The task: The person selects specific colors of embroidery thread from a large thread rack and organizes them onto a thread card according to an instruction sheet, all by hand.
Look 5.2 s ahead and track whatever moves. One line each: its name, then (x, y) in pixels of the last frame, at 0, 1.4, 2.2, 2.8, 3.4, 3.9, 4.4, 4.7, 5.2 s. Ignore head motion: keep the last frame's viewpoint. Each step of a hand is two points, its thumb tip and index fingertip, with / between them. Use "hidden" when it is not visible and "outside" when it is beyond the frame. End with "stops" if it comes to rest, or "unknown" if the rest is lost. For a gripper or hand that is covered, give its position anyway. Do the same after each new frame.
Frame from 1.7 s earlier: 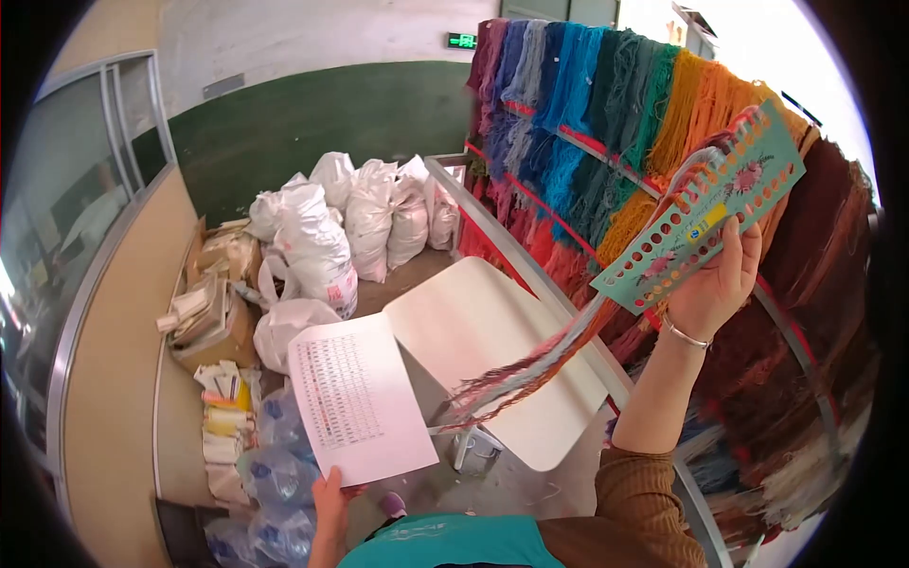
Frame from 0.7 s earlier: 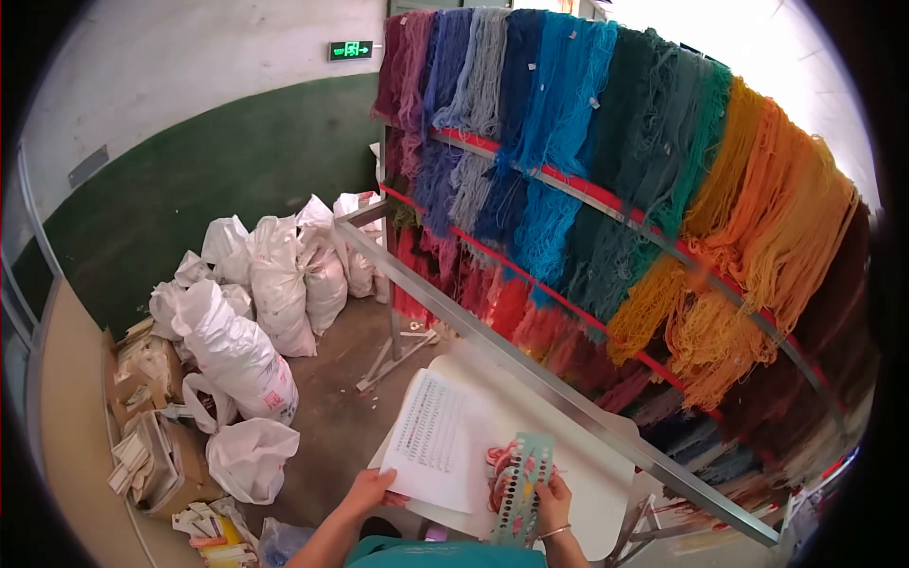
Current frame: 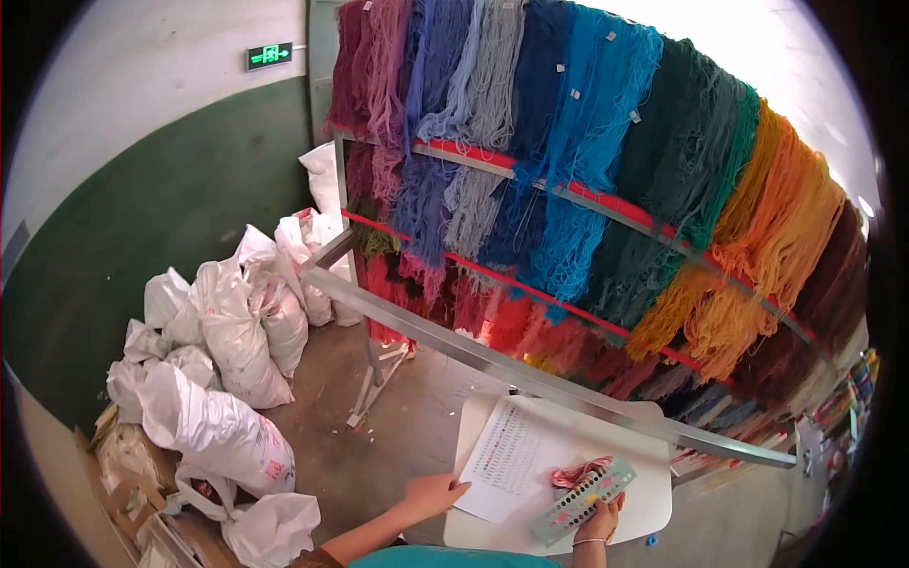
green thread card with threads: (582, 501) hidden (587, 512) (559, 517) (565, 513) (561, 492) (503, 385) stops
left hand: (467, 486)/(455, 492) (459, 449)/(452, 446) (465, 435)/(457, 435) (477, 443)/(491, 439) (483, 450)/(500, 447) (515, 296)/(537, 283) (543, 7)/outside (541, 6)/outside (532, 3)/outside
right hand: (597, 502)/(607, 487) (569, 527)/(580, 524) (603, 517)/(613, 512) (551, 515)/(572, 508) (536, 513)/(557, 503) (565, 468)/(569, 463) (514, 221)/(514, 217) (548, 81)/(553, 81) (543, 35)/(560, 34)

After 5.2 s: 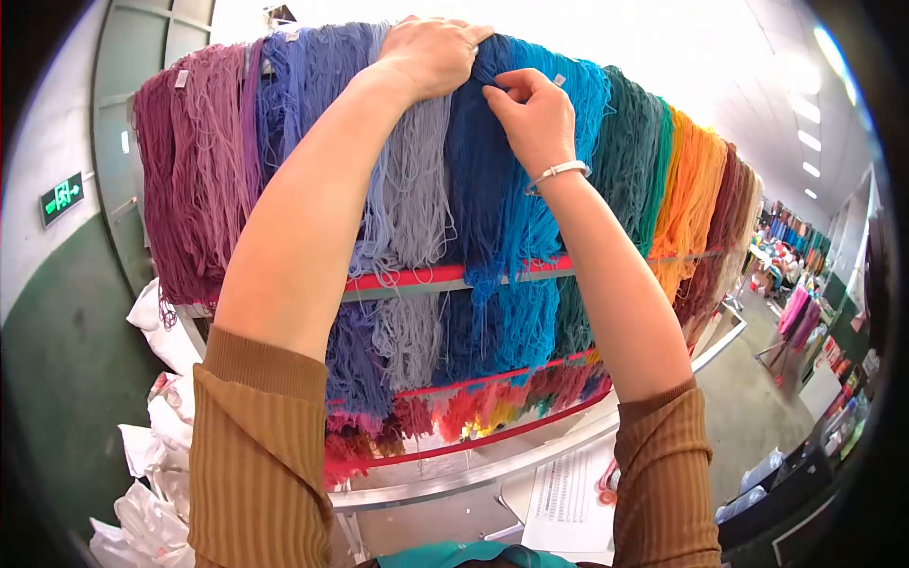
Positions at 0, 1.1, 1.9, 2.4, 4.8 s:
dark blue thread strand: (486, 88) (494, 104) (507, 127) (493, 116) hidden
right hand: (489, 91)/(503, 86) (495, 108)/(498, 107) (518, 124)/(516, 126) (487, 126)/(493, 120) unknown

